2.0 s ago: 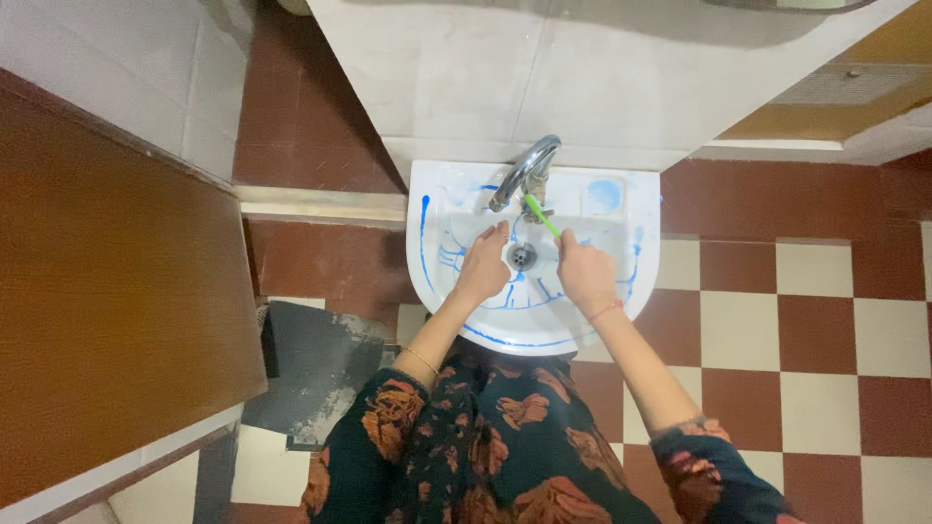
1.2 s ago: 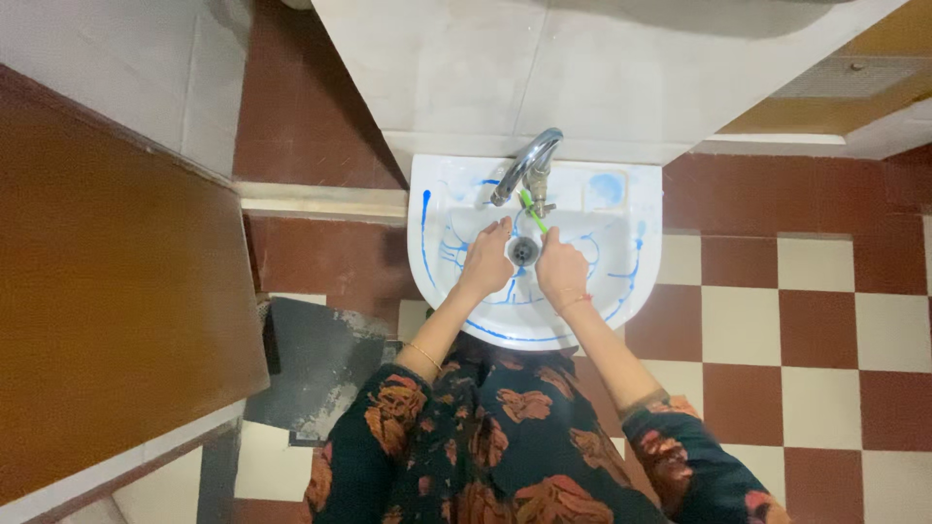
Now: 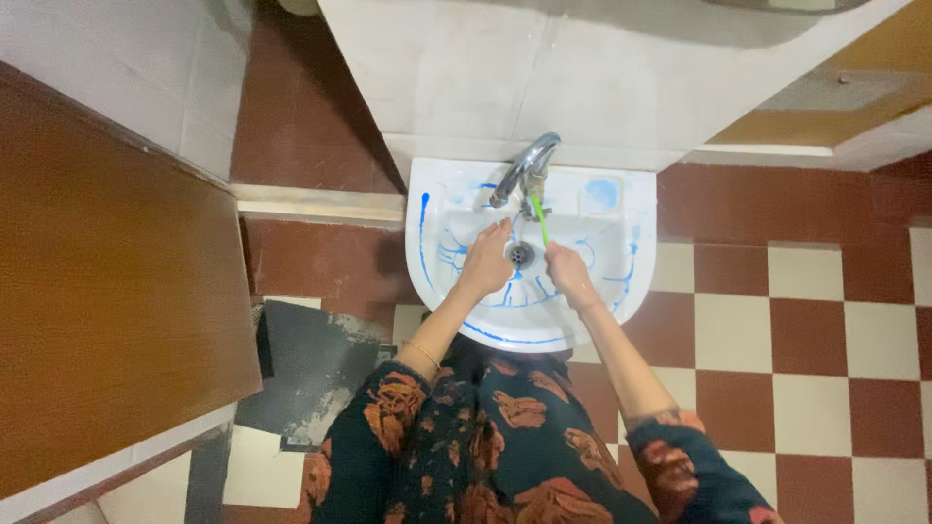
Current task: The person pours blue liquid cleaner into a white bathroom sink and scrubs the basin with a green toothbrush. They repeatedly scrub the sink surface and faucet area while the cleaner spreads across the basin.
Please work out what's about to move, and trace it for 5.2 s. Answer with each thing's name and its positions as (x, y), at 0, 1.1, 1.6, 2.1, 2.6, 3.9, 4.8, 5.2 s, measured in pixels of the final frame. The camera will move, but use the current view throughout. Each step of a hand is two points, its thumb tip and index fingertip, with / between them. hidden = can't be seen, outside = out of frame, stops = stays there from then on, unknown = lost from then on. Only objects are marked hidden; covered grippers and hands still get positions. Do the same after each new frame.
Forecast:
green toothbrush: (542, 223) (541, 202) (536, 199) (560, 213) (569, 202) (543, 196) (532, 192) (532, 184)
right hand: (551, 245)/(549, 269) (554, 203)/(575, 217) (540, 197)/(561, 202) (580, 224)/(596, 222) (589, 198)/(592, 199) (549, 194)/(552, 191) (551, 200)/(559, 203) (547, 204)/(551, 204)

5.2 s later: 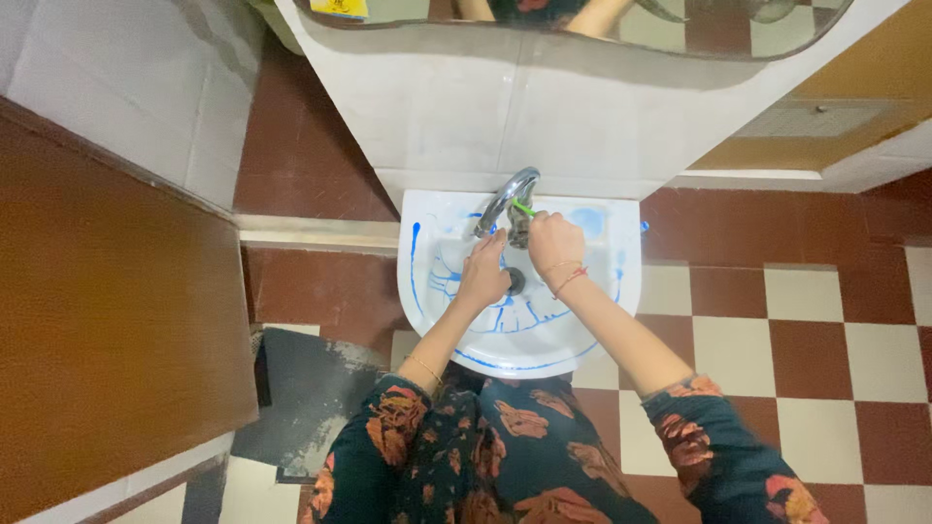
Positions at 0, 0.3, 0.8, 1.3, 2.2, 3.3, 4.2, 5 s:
green toothbrush: (527, 211) (526, 225) (524, 236) (520, 212) (520, 226) (518, 234) (521, 229) (523, 224)
left hand: (500, 275)/(500, 232) (500, 270)/(501, 228) (502, 275)/(498, 229) (506, 269)/(496, 227) (481, 270)/(484, 228) stops
right hand: (541, 230)/(546, 230) (544, 243)/(546, 239) (546, 243)/(546, 243) (524, 237)/(517, 254) (524, 246)/(520, 264) (517, 256)/(516, 274) (525, 247)/(523, 265) (531, 242)/(534, 244)

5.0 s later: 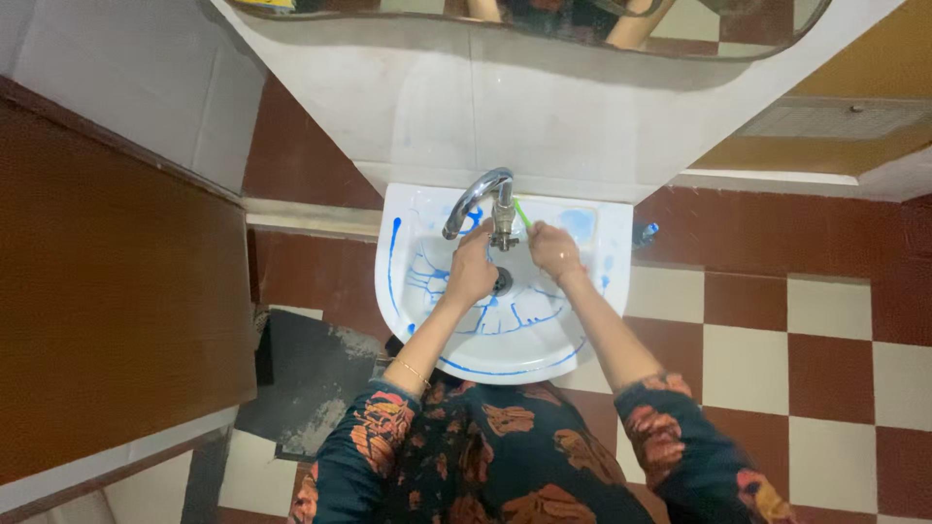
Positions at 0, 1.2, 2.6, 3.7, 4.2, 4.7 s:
green toothbrush: (524, 218) (522, 181) (521, 184) (522, 197) (530, 197) (539, 197)
left hand: (483, 262)/(492, 224) (564, 243)/(516, 220) (574, 238)/(532, 211) (569, 247)/(526, 221) (563, 247)/(525, 218) (565, 254)/(528, 222)
right hand: (532, 237)/(536, 238) (533, 193)/(537, 194) (539, 191)/(544, 193) (533, 210)/(546, 219) (536, 240)/(532, 252) (557, 191)/(554, 192)

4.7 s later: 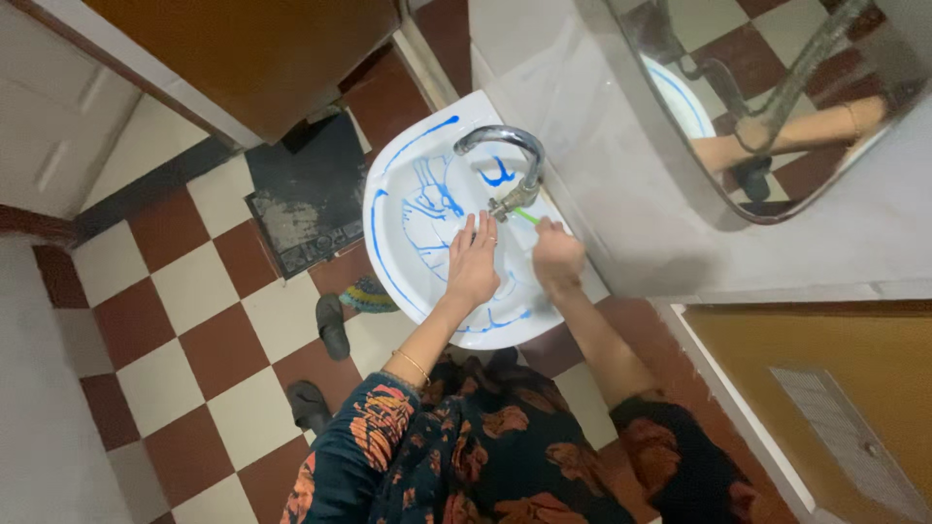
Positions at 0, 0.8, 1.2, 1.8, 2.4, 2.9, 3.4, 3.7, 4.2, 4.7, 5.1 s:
green toothbrush: (529, 218) (530, 208) (532, 207) (528, 218) (527, 220) (518, 220) (512, 219) (528, 222) (534, 237) (514, 213) (507, 208)
right hand: (543, 230)/(542, 228) (538, 213)/(543, 222) (543, 214)/(546, 215) (542, 238)/(540, 237) (535, 231)/(537, 233) (523, 227)/(525, 226) (521, 230)/(518, 223) (537, 235)/(536, 234) (547, 275)/(551, 273) (531, 237)/(529, 258) (526, 230)/(525, 252)

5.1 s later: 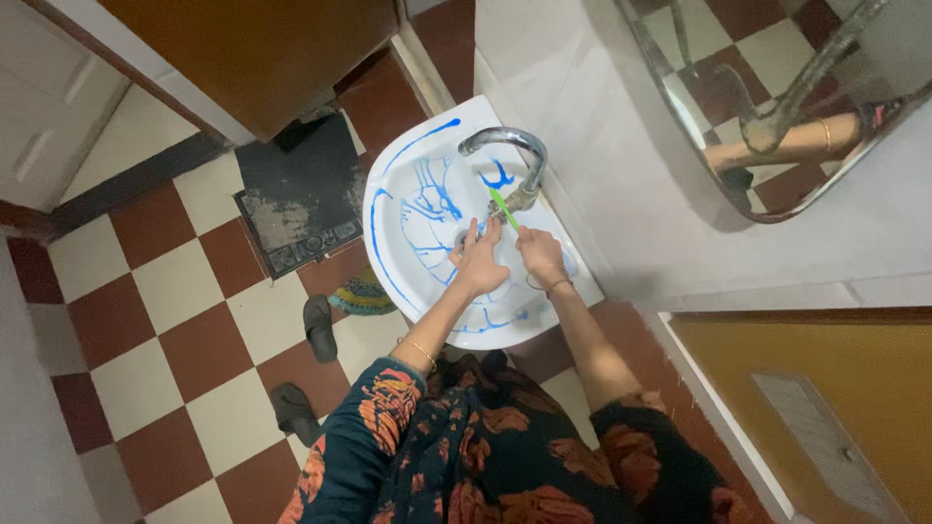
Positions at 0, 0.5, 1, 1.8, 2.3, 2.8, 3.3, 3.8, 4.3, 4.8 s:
green toothbrush: (507, 213) (510, 227) (517, 221) (535, 207) (524, 219) (535, 220) (526, 212) (513, 199) (526, 193) (520, 246)
right hand: (525, 233)/(522, 255) (527, 242)/(528, 263) (534, 238)/(536, 254) (548, 227)/(547, 240) (540, 237)/(540, 242) (545, 237)/(547, 253) (537, 232)/(543, 234) (527, 210)/(531, 208) (537, 212)/(542, 215) (515, 253)/(510, 257)

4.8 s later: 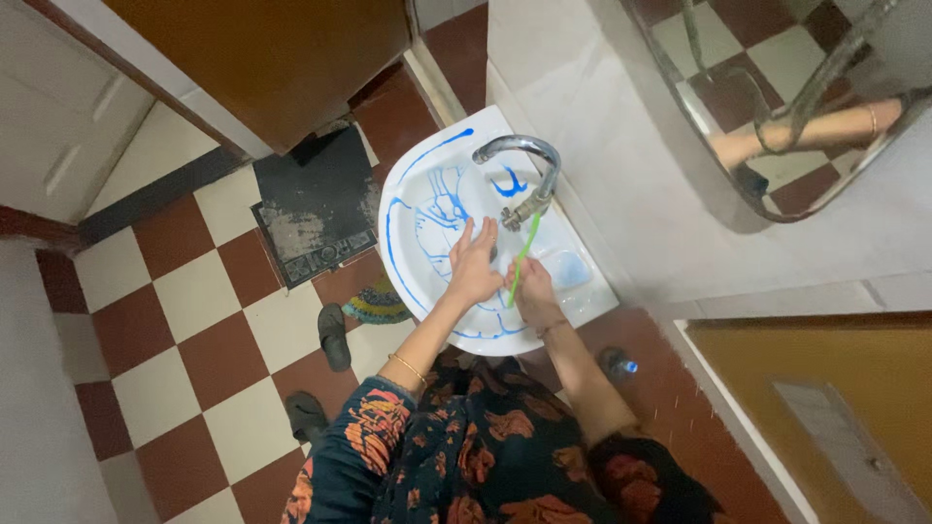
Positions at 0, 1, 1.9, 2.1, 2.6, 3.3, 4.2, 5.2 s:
green toothbrush: (524, 252) (513, 233) (553, 223) (548, 225) (555, 221) (546, 227) (540, 238) (543, 228)
left hand: (502, 277)/(491, 218) (484, 281)/(484, 225) (483, 280)/(483, 230) (495, 278)/(499, 226) (499, 276)/(503, 224) (498, 275)/(506, 221) (494, 272)/(501, 221) (490, 271)/(500, 219)
right hand: (519, 259)/(514, 263) (522, 227)/(523, 220) (568, 247)/(570, 246) (567, 244)/(565, 242) (569, 240)/(570, 244) (543, 234)/(533, 240) (536, 242)/(523, 253) (551, 251)/(556, 251)

